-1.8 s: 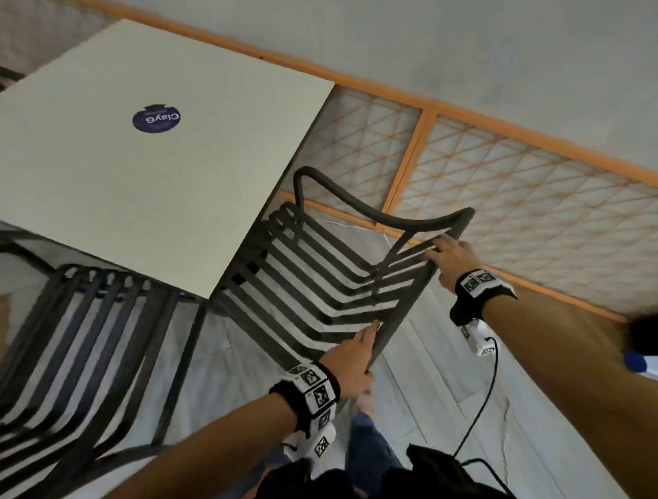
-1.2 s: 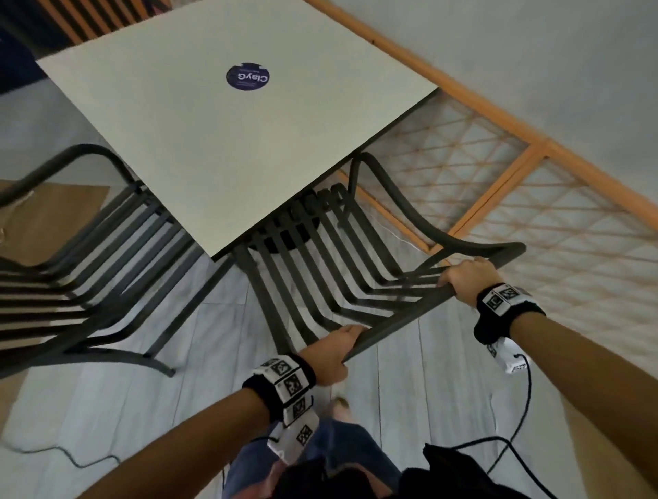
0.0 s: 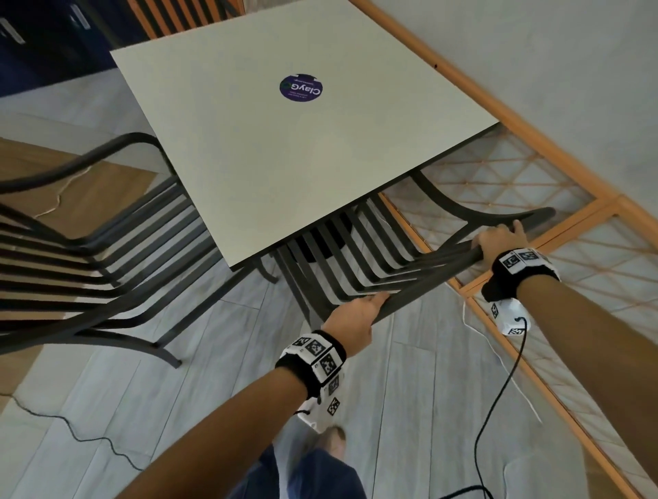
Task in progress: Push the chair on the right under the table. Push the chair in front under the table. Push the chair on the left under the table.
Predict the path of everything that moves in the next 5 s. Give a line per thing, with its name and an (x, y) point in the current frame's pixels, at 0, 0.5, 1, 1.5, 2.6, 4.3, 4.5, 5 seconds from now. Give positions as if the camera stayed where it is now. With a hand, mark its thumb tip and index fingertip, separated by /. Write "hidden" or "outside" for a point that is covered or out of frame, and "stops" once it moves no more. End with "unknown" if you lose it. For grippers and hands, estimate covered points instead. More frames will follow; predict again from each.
dark slatted armchair: (378, 262) (403, 262) stops
dark slatted armchair: (103, 262) (103, 262) (103, 262) hidden (104, 238) (135, 198) stops
dark slatted armchair: (185, 14) (185, 14) (185, 14) (185, 14) (185, 14) (185, 14) (185, 14) outside
left hand: (365, 323)/(388, 294) (162, 420)/(187, 398) unknown
right hand: (477, 255)/(475, 255) (355, 306)/(334, 266) unknown

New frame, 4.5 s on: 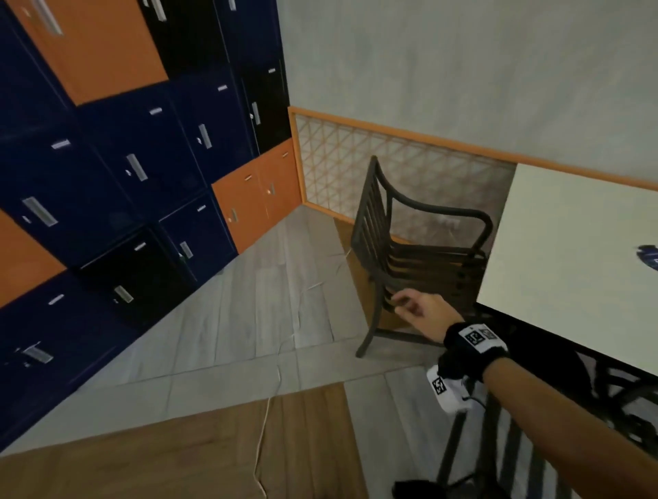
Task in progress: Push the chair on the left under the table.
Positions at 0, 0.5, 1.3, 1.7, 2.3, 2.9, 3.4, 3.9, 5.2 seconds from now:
dark slatted armchair: (411, 257) (405, 236) (394, 200) (400, 199) (399, 196) (427, 197) (444, 198) (442, 197) (443, 230)

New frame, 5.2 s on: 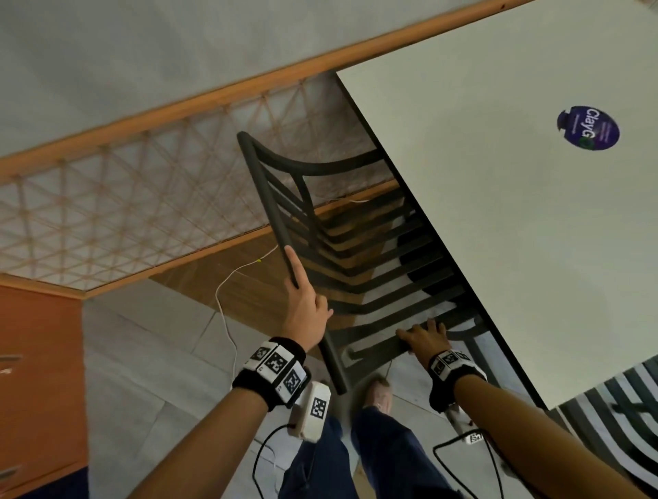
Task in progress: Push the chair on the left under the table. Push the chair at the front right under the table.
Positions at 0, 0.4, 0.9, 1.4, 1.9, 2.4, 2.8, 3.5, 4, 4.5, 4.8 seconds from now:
dark slatted armchair: (617, 427) (617, 427) (617, 427) (617, 427) (617, 427) (617, 427) (617, 427) outside outside outside outside
left hand: (326, 297)/(288, 242) (320, 285)/(286, 230) (335, 317)/(296, 268) (346, 416)/(349, 368) outside outside outside outside/(605, 486) outside/(617, 489) outside outside
right hand: (407, 352)/(396, 330) (407, 343)/(395, 326) (426, 370)/(425, 344) outside outside outside outside outside outside outside outside

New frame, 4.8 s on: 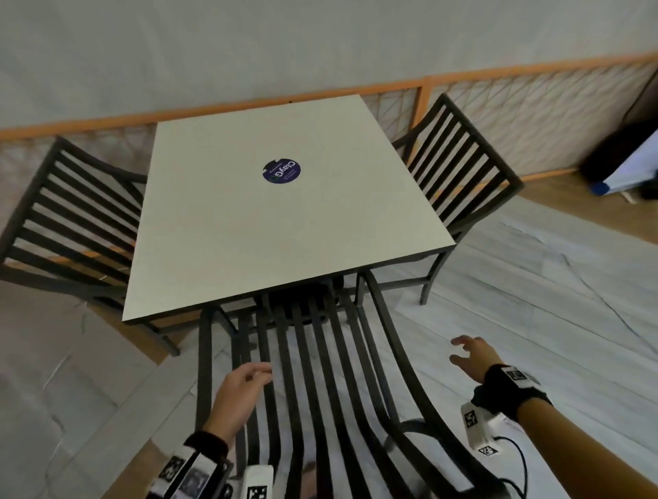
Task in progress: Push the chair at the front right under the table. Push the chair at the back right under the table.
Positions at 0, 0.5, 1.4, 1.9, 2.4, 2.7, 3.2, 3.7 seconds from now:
dark slatted armchair: (447, 185) (447, 185) (447, 185) (445, 171) (435, 166) (436, 167) (441, 168) (447, 169)
left hand: (269, 373)/(276, 363) (534, 317)/(531, 296) (492, 217)/(481, 209) (476, 217)/(462, 212) (469, 208)/(460, 208) (469, 210)/(462, 208) (474, 210)/(465, 211) (471, 212)/(458, 217)
right hand: (449, 357)/(453, 345) (578, 282)/(571, 268) (534, 169)/(528, 158) (500, 177)/(497, 152) (493, 168)/(493, 136) (495, 167)/(494, 135) (500, 169)/(501, 137) (505, 169)/(505, 143)

